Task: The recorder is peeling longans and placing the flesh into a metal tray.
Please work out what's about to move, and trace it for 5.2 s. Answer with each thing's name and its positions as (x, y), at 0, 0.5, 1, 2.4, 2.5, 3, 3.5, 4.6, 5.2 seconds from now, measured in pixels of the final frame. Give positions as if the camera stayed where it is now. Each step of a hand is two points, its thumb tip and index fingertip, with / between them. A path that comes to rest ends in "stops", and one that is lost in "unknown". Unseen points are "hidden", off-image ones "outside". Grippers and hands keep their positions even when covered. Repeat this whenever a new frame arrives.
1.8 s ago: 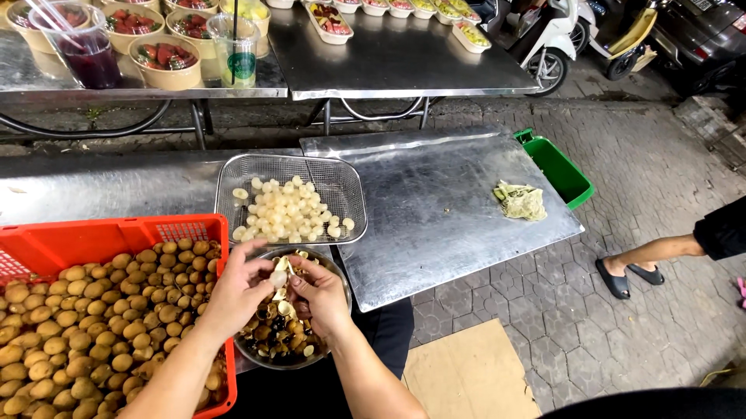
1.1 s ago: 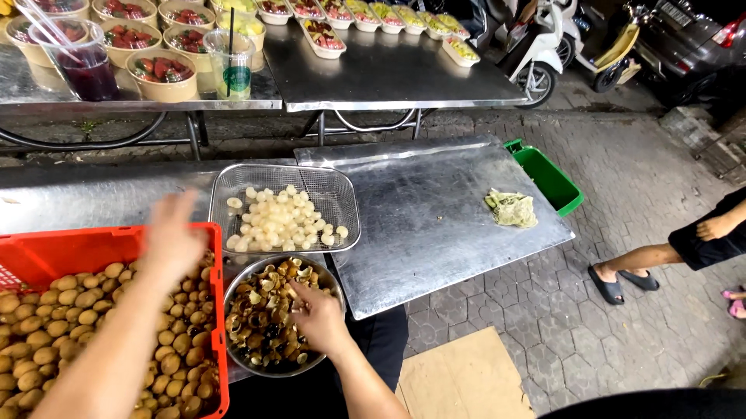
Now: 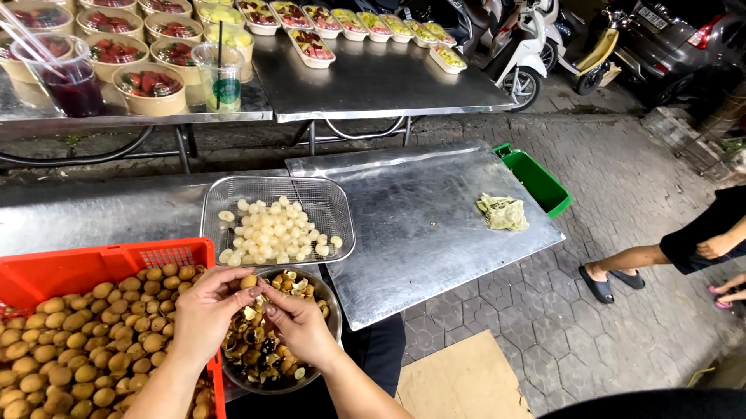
thin metal peeling knife: (267, 296) (270, 296) (275, 295) (275, 299) (282, 296) (269, 310) (279, 301) (331, 338) (338, 338)
longan: (248, 282) (255, 282) (260, 283) (260, 296) (263, 308) (258, 300) (247, 295) (261, 307) (255, 313)
left hand: (251, 292)/(250, 270) (257, 294)/(257, 272) (265, 295)/(268, 274) (255, 298)/(260, 288) (258, 312)/(264, 304) (254, 297)/(260, 297) (245, 303)/(252, 288) (253, 305)/(259, 302) (254, 316)/(258, 308)
right hand: (264, 310)/(257, 286) (271, 307)/(264, 285) (275, 306)/(267, 287) (278, 302)/(269, 285) (282, 300)/(275, 281) (270, 315)/(260, 294) (279, 304)/(275, 288) (271, 317)/(269, 313) (260, 325)/(259, 318)

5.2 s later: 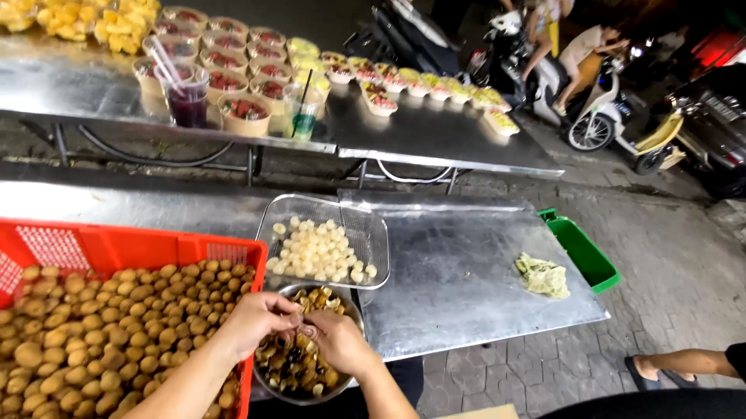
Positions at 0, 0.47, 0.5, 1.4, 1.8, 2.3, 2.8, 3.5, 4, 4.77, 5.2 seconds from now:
thin metal peeling knife: (367, 360) (372, 362) (371, 365) (332, 368) (333, 330) (320, 323) (309, 305) stops
longan: (297, 318) (283, 297) (284, 298) (307, 301) hidden hidden hidden hidden hidden hidden hidden
longan: hidden hidden hidden hidden hidden hidden (245, 272) (301, 291) stops
left hand: (294, 321)/(298, 314) (285, 303)/(289, 295) (283, 302)/(288, 293) (307, 303)/(313, 301) (284, 258)/(292, 224) (184, 281)/(187, 269) (244, 284)/(246, 265) (301, 301)/(305, 281) (301, 298)/(304, 277) (300, 300)/(308, 285) (297, 298)/(302, 285)
right hand: (302, 330)/(301, 323) (314, 314)/(321, 306) (314, 318)/(321, 301) (319, 303)/(316, 291) (328, 331)/(331, 313) (324, 331)/(318, 309) (310, 317)/(307, 293) stops

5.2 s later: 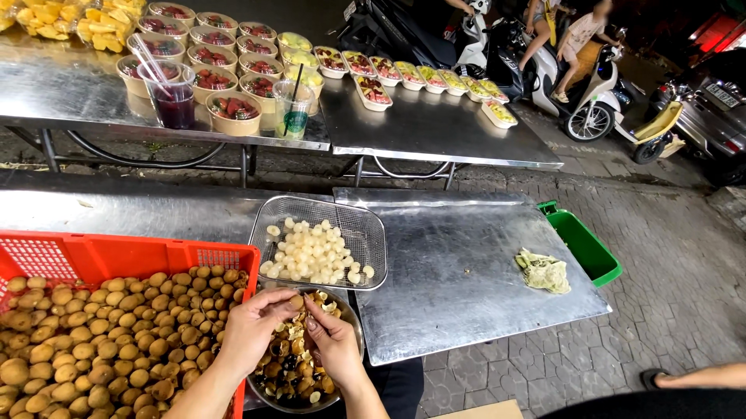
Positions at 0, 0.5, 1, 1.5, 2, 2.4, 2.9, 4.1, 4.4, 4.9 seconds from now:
thin metal peeling knife: (307, 315) (306, 317) (306, 317) (313, 300) (306, 315) (319, 363) (304, 318) (318, 310) (321, 308) (313, 321)
longan: (297, 303) (297, 301) (296, 303) (300, 296) (294, 304) (294, 304) (291, 309) (296, 320) (303, 308) (307, 298)
left hand: (289, 308)/(294, 294) (295, 313)/(297, 289) (300, 314)/(303, 293) (289, 301)/(294, 278) (291, 306)/(295, 294) (288, 307)/(294, 296) (285, 306)/(290, 304) (294, 315)/(295, 310) (295, 319)/(302, 305) (301, 308)/(303, 296)
right hand: (307, 323)/(304, 301) (307, 324)/(303, 303) (308, 326)/(301, 306) (318, 306)/(315, 291) (310, 320)/(306, 299) (310, 320)/(305, 297) (308, 329)/(306, 301) (303, 326)/(299, 307) (322, 317)/(319, 303) (315, 319)/(308, 305)

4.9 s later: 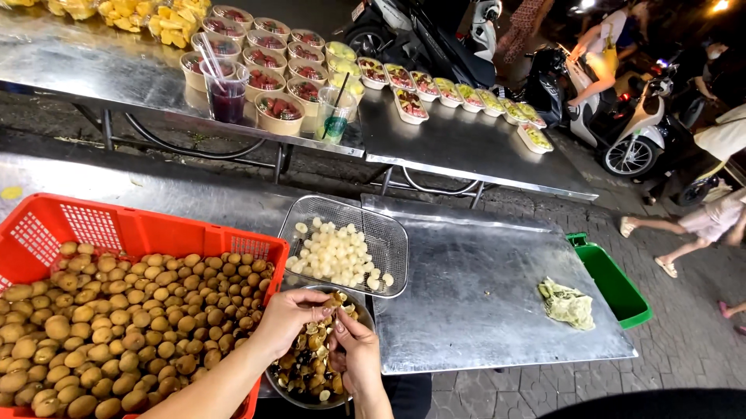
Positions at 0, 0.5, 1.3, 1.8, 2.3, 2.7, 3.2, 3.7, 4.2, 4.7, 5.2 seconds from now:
thin metal peeling knife: (337, 326) (342, 372) (332, 323) (363, 330) (394, 337) hidden hidden hidden hidden (391, 365) (388, 363)
longan: (333, 303) (338, 305) (326, 313) (325, 317) (323, 323) (323, 321) (326, 323) (340, 322) (340, 317) (330, 327) (321, 323)
left hand: (327, 311)/(330, 300) (334, 314)/(337, 301) (327, 311)/(330, 304) (323, 318)/(324, 312) (321, 319)/(322, 317) (321, 319)/(319, 317) (323, 320)/(321, 320) (328, 318)/(329, 309) (331, 329)/(339, 317) (324, 325)/(331, 322) (318, 319)/(322, 317)
right hand: (339, 324)/(333, 309) (345, 320)/(341, 305) (333, 324)/(333, 319) (339, 326)/(333, 316) (326, 324)/(339, 328) (331, 330)/(331, 330) (322, 332)/(335, 331) (341, 327)/(342, 322) (345, 333)/(348, 335) (328, 340)/(335, 333) (327, 337)/(333, 332)

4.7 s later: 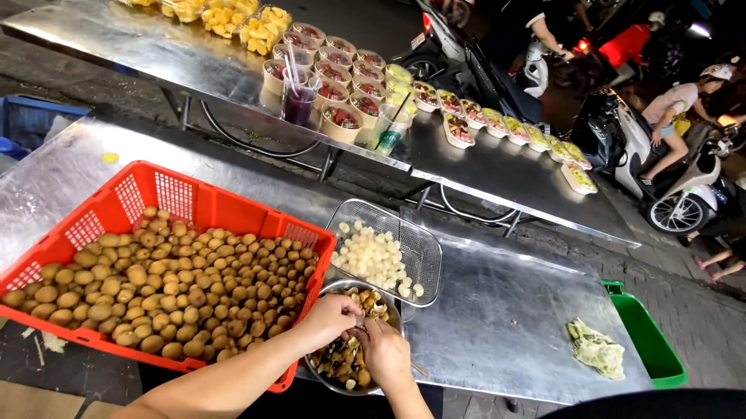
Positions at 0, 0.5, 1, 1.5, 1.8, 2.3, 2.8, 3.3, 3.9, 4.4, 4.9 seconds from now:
thin metal peeling knife: (414, 367) (412, 363) hidden hidden hidden (371, 327) (369, 309) (366, 287) (375, 298) (382, 303) (395, 296)
longan: (360, 321) (353, 316) (369, 312) (370, 299) hidden hidden hidden hidden hidden hidden hidden
longan: hidden hidden hidden hidden hidden hidden hidden (355, 255) (369, 277) (384, 284) (379, 293)
left hand: (354, 319)/(360, 318) (350, 312)/(353, 311) (363, 310)/(369, 306) (365, 302)/(367, 296) (374, 259)/(370, 250) (285, 231)/(286, 231) (282, 246)/(279, 243) (349, 264)/(351, 244) (369, 287)/(375, 268) (384, 289)/(387, 275) (373, 291)/(383, 280)
right hand: (358, 332)/(366, 327) (359, 328)/(365, 325) (368, 317)/(367, 311) (370, 312)/(369, 307) (361, 335)/(370, 309) (367, 334)/(365, 311) (360, 325)/(361, 300) (367, 292)/(372, 272) (374, 305)/(377, 284) (380, 306)/(387, 288) (399, 307)/(405, 290)

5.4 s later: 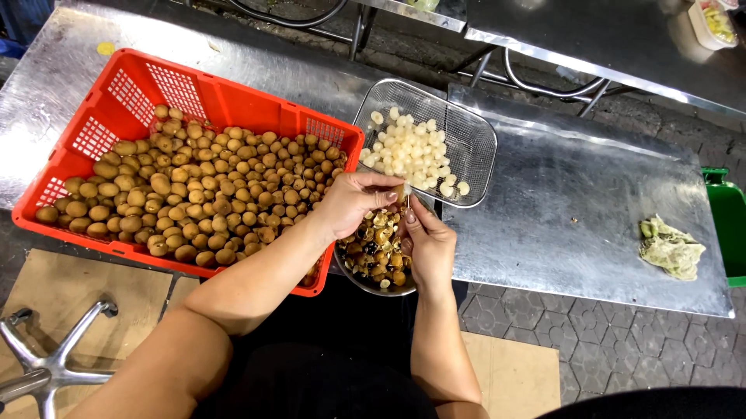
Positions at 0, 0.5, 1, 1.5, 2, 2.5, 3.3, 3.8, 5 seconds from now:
thin metal peeling knife: (408, 205) (457, 260) (438, 245) (421, 230) (404, 216) (405, 214) (427, 209) (400, 225) (327, 191)
longan: (402, 191) (398, 204) (402, 207) (407, 205) (396, 202) (396, 200) (391, 196) hidden hidden
left hand: (393, 194)/(400, 180) (392, 199)/(395, 194) (396, 204)/(401, 198) (394, 209)/(399, 201) (391, 208)/(397, 187) (394, 207)/(398, 190) (394, 198)/(397, 192) (272, 128)/(278, 128) (316, 190)/(319, 173)
right hand: (408, 214)/(408, 196) (407, 214)/(404, 208) (396, 214)/(398, 217) (407, 220)/(403, 219) (403, 226)/(404, 201) (402, 222)/(408, 197) (427, 218)/(432, 201) (395, 232)/(404, 206) (330, 201)/(332, 170)

